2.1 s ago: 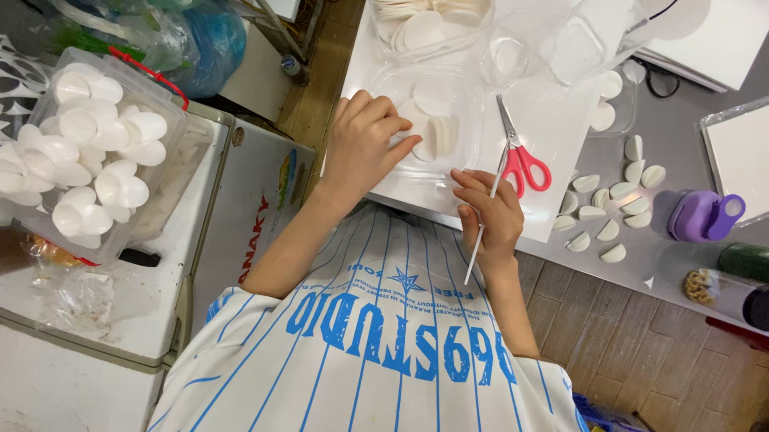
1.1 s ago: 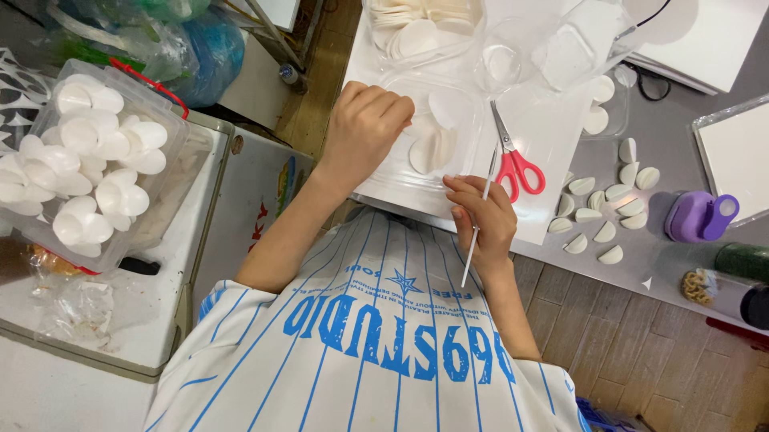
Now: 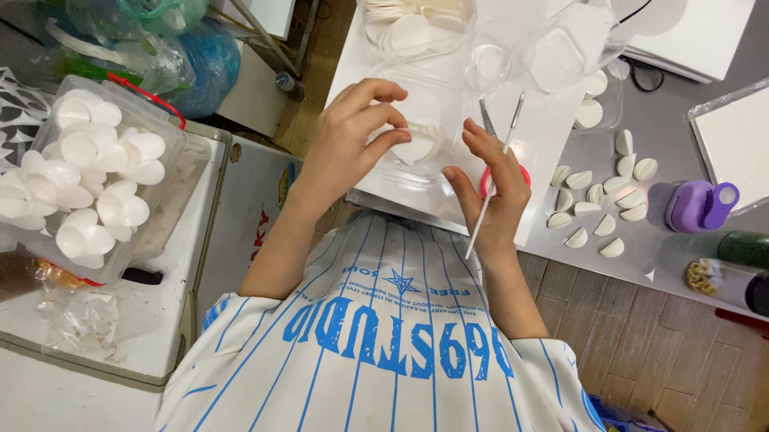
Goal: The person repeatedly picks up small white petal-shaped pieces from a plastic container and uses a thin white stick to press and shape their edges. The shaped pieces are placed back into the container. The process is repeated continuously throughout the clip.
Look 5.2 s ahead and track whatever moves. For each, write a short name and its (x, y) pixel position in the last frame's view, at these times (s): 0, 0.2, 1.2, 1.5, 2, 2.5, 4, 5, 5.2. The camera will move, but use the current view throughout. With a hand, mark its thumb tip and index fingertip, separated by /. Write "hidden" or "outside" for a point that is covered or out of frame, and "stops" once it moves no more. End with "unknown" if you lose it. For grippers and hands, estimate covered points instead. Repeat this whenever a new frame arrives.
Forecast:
thin white brush: (495, 175) (479, 203) (506, 195) (508, 199) (507, 195) (502, 194) (510, 188) (509, 191) (552, 190)
white paper petal: (401, 130) (424, 161) (444, 182) (449, 188) (453, 174) (451, 174) (458, 166) (462, 169) (506, 163)
white paper petal: hidden hidden hidden hidden hidden hidden (402, 29) (454, 158) (446, 156)
left hand: (407, 138)/(395, 130) (418, 154)/(410, 145) (433, 181)/(433, 171) (440, 189)/(444, 179) (432, 85)/(428, 61) (431, 85)/(411, 26) (396, 19)/(400, 10) (443, 151)/(457, 134) (432, 144)/(446, 120)
right hand: (444, 168)/(465, 136) (438, 168)/(445, 147) (454, 185)/(474, 179) (458, 187)/(473, 183) (467, 186)/(471, 174) (464, 183)/(470, 171) (469, 174)/(476, 167) (472, 176)/(478, 170) (512, 159)/(520, 157)

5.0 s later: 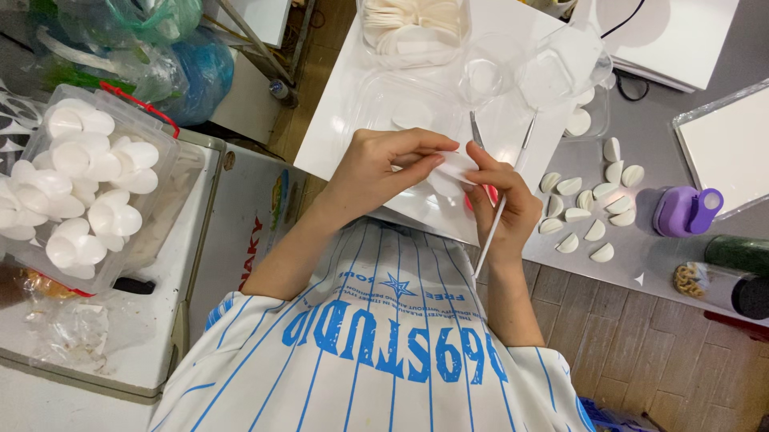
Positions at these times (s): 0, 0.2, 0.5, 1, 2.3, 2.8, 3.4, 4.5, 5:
thin white brush: (505, 197) (547, 195) (512, 202) (517, 199) (553, 217) (593, 191) (667, 87) (680, 195) (648, 96)
white paper petal: (458, 175) (501, 169) (458, 171) (465, 175) (466, 194) (423, 185) (403, 183) (444, 189) (420, 171)
white paper petal: (451, 164) (443, 162) (452, 165) (465, 175) (466, 194) (423, 185) (403, 183) (444, 189) (420, 171)
left hand: (439, 158)/(453, 141) (429, 151)/(442, 128) (446, 155)/(457, 130) (447, 166)/(468, 146) (452, 219)/(452, 169) (400, 197)/(420, 170) (376, 188)/(400, 175) (424, 195)/(440, 168) (421, 189)/(445, 135)
right hand: (468, 182)/(474, 176) (507, 165)/(515, 163) (474, 182)/(479, 171) (484, 177)/(481, 167) (480, 217)/(506, 199) (598, 208)/(577, 135) (631, 57)/(616, 67) (633, 169)/(605, 160) (601, 78)/(595, 87)

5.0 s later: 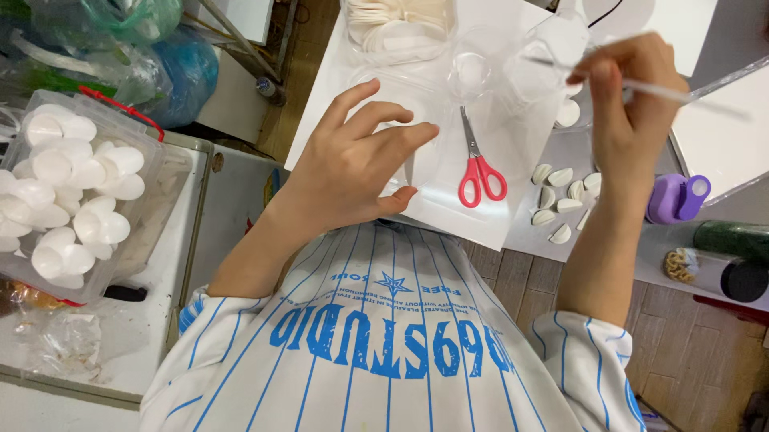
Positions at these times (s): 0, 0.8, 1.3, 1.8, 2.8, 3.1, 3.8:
thin white brush: (637, 86) (567, 222) (481, 209) (503, 211) (526, 174) (519, 180) (479, 210)
white paper petal: (411, 168) (432, 203) (445, 223) (462, 207) (459, 157) (444, 169) (438, 212)
white paper petal: (411, 168) (432, 203) (445, 223) (462, 207) (459, 157) (444, 169) (438, 212)
white paper petal: hidden hidden hidden hidden (451, 158) (442, 169) (437, 212)
left hand: (412, 185)/(435, 130) (423, 195)/(457, 162) (432, 249)/(446, 197) (403, 37)/(392, 29) (438, 167)/(433, 165) (440, 167)/(441, 146) (432, 224)/(418, 203)
right hand: (590, 69)/(585, 79) (533, 214)/(519, 196) (459, 222)/(459, 215) (469, 213)/(478, 212) (467, 162)/(502, 175) (460, 173)/(495, 188) (441, 211)/(454, 211)

